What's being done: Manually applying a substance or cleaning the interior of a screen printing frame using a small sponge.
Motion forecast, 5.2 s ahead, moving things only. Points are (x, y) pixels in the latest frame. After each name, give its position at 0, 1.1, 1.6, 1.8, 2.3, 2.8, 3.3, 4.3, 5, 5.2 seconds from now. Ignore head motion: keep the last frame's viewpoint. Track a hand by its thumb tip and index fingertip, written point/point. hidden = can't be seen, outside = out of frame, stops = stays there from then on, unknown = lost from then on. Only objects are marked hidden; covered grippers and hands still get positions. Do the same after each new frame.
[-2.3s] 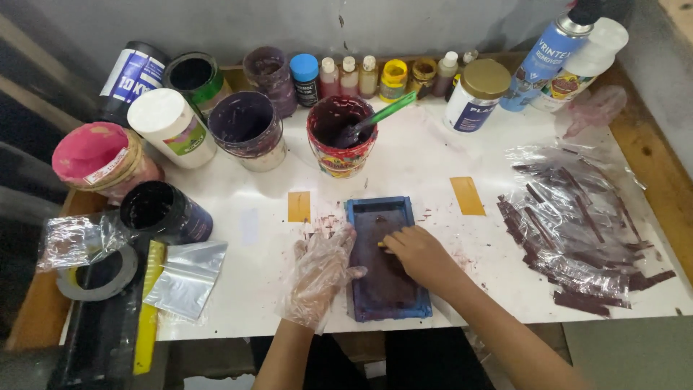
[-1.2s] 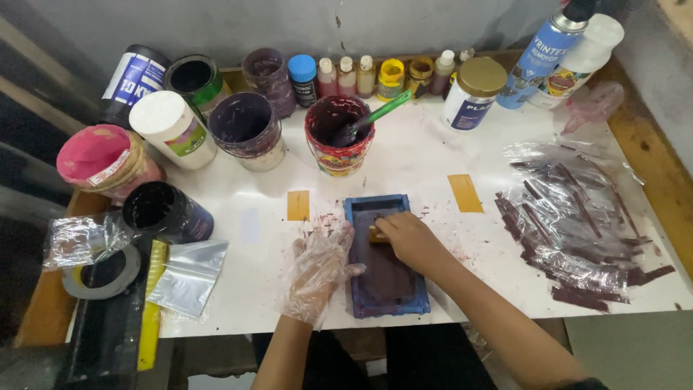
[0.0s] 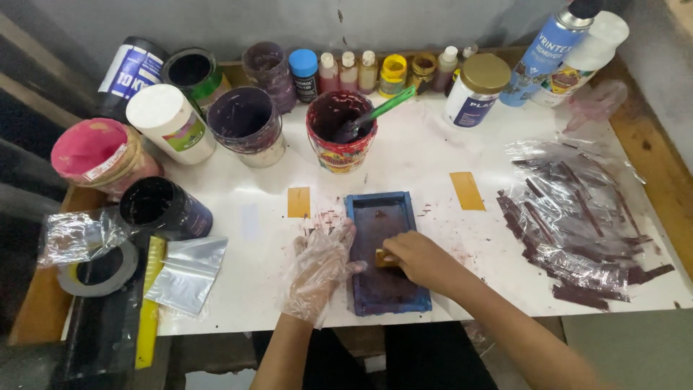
small yellow sponge: (388, 258) (385, 226) (391, 236) (391, 240) (396, 219) (406, 295) (407, 298) (401, 293) stops
left hand: (365, 265)/(353, 226) (348, 263)/(344, 238) (361, 261)/(337, 231) (351, 277)/(344, 257) (364, 293)/(344, 275) (345, 306)/(348, 292) (360, 302)/(352, 272) (348, 321)/(373, 286) (354, 315)/(369, 284) (369, 300)/(347, 294)
right hand: (393, 255)/(381, 243) (400, 226)/(384, 225) (399, 240)/(395, 229) (401, 247)/(397, 233) (409, 225)/(405, 210) (422, 308)/(418, 294) (382, 331)/(436, 285) (367, 322)/(410, 282) (358, 324)/(401, 277) (361, 324)/(404, 277)

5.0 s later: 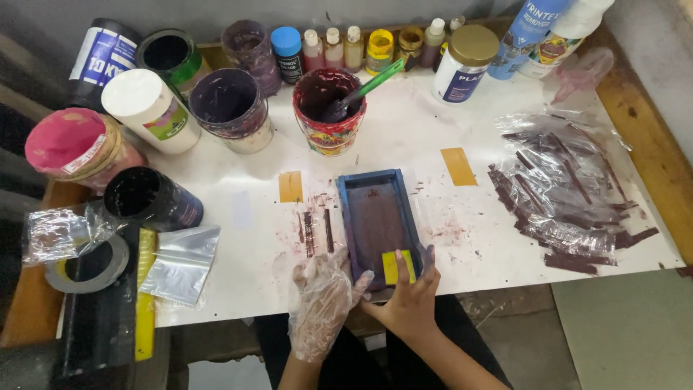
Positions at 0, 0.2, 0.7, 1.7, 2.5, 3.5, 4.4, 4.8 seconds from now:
blue screen printing frame: (379, 230) (379, 229) (385, 229) (386, 225) (460, 239) (460, 227) (488, 209) (485, 208)
small yellow sponge: (397, 266) (399, 266) (404, 263) (407, 257) (478, 289) (484, 276) (504, 260) (500, 257)
clear plastic sheet with dark stripes: (328, 231) (328, 231) (328, 231) (328, 231) (328, 231) (328, 231) (366, 228) (367, 226)
left hand: (352, 296)/(365, 265) (366, 280)/(344, 275) (365, 277)/(342, 259) (364, 253)/(353, 240) (441, 278)/(424, 253) (396, 290)/(402, 266) (283, 275)/(311, 254) (300, 272)/(323, 254)
right hand: (357, 304)/(397, 256) (359, 304)/(400, 255) (365, 303)/(412, 251) (366, 299)/(417, 239) (435, 324)/(500, 286) (513, 273)/(504, 253) (539, 260)/(537, 240) (533, 258)/(533, 239)

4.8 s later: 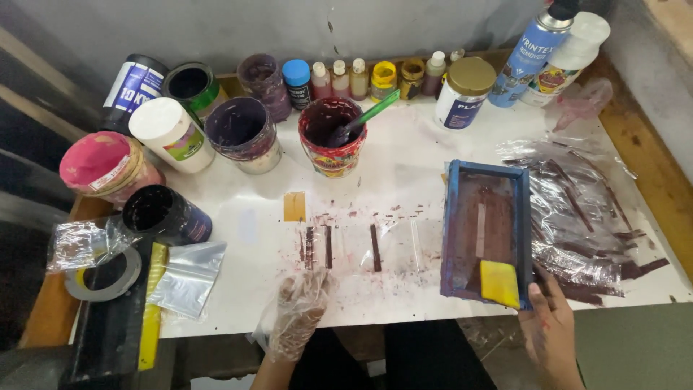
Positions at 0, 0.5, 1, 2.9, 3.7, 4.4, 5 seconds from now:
blue screen printing frame: (486, 233) (476, 236) (421, 260) (404, 253) stops
small yellow sponge: (499, 283) (490, 284) (442, 299) (424, 291) stops
clear plastic sheet with dark stripes: (369, 247) (361, 252) (354, 264) (350, 259) stops
left hand: (304, 290)/(326, 273) (291, 298)/(318, 278) (327, 310)/(313, 290) unknown
right hand: (532, 285)/(534, 265) (523, 285)/(520, 268) (469, 290)/(464, 274) (441, 289)/(445, 268) (438, 278)/(443, 249) (437, 278)/(439, 249) (437, 276)/(439, 245)

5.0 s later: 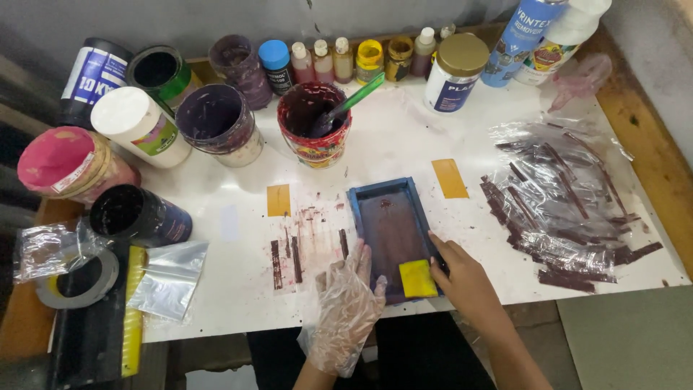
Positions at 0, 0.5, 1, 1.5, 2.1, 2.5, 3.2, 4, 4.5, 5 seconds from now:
left hand: (382, 281)/(365, 245) (374, 282)/(358, 246) (378, 286)/(360, 250) (379, 288)/(360, 251) (394, 309)/(360, 244) stops
right hand: (428, 265)/(430, 232) (424, 267)/(424, 236) (427, 267)/(426, 236) (425, 269)/(426, 238) (425, 271)/(427, 238) (426, 272)/(427, 239) (445, 257)/(434, 239) (439, 270)/(435, 249) stops

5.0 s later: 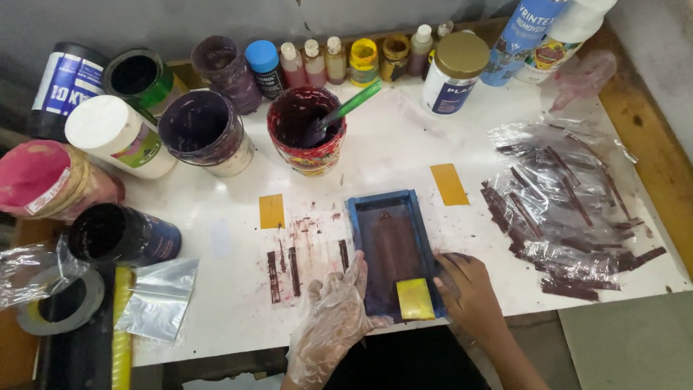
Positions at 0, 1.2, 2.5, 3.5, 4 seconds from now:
left hand: (392, 323)/(359, 257) (366, 289)/(350, 261) (402, 322)/(373, 255) (402, 324)/(366, 258) (404, 328)/(369, 256)
right hand: (438, 282)/(437, 256) (437, 283)/(438, 257) (428, 286)/(426, 247) (425, 296)/(427, 257) (436, 289)/(444, 257)

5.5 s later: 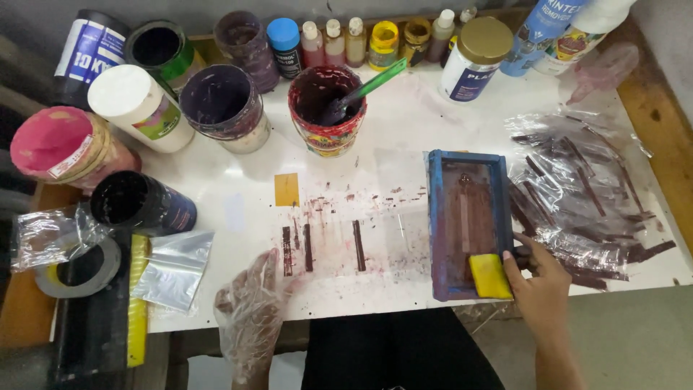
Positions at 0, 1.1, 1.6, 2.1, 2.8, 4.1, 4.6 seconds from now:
blue screen printing frame: (470, 224) (403, 233) stops
small yellow sponge: (489, 276) (426, 278) (426, 278) (426, 278) (424, 280) (408, 230) (407, 218)
left hand: (304, 290)/(270, 251) (390, 271)/(367, 241) (389, 273)/(370, 244) (392, 278)/(370, 247) (409, 300)/(376, 234) (404, 296)/(376, 236) (410, 298)/(377, 236)
right hand: (505, 255)/(514, 236) (434, 254)/(444, 234) (437, 258)/(444, 240) (438, 261)/(444, 241) (426, 306)/(422, 273) (427, 236)/(405, 229) (426, 224)/(409, 217)

